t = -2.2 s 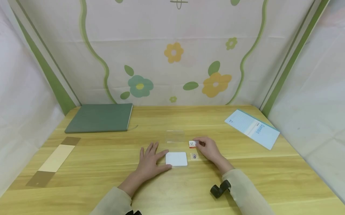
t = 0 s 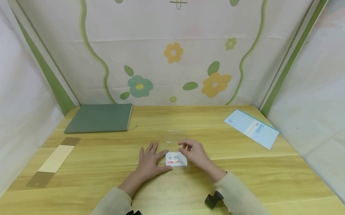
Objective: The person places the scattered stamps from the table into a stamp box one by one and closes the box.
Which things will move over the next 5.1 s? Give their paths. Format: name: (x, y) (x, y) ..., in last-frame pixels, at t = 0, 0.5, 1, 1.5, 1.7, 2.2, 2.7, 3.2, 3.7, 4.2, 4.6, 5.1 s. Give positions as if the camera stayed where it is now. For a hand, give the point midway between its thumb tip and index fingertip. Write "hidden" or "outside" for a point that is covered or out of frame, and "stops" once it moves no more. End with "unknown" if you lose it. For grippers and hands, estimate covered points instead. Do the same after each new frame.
small beige stamp: (194, 156) (194, 156) (194, 156) (194, 156) (194, 156) (193, 155) (183, 157) stops
right hand: (179, 149) (196, 151) (196, 156) (197, 157) (197, 156) (194, 154) (184, 155) (183, 158) (183, 159) (188, 144) (183, 134) (182, 136)

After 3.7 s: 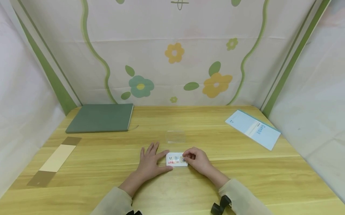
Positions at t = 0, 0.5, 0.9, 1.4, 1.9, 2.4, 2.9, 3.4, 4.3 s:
clear plastic box lid: (176, 137) (176, 137) (176, 137) (176, 137) (176, 136) (175, 139) (176, 150) (177, 158) (177, 160)
right hand: (184, 159) (189, 144) (184, 135) (182, 136) (181, 136) (182, 139) (184, 150) (185, 160) (185, 161)

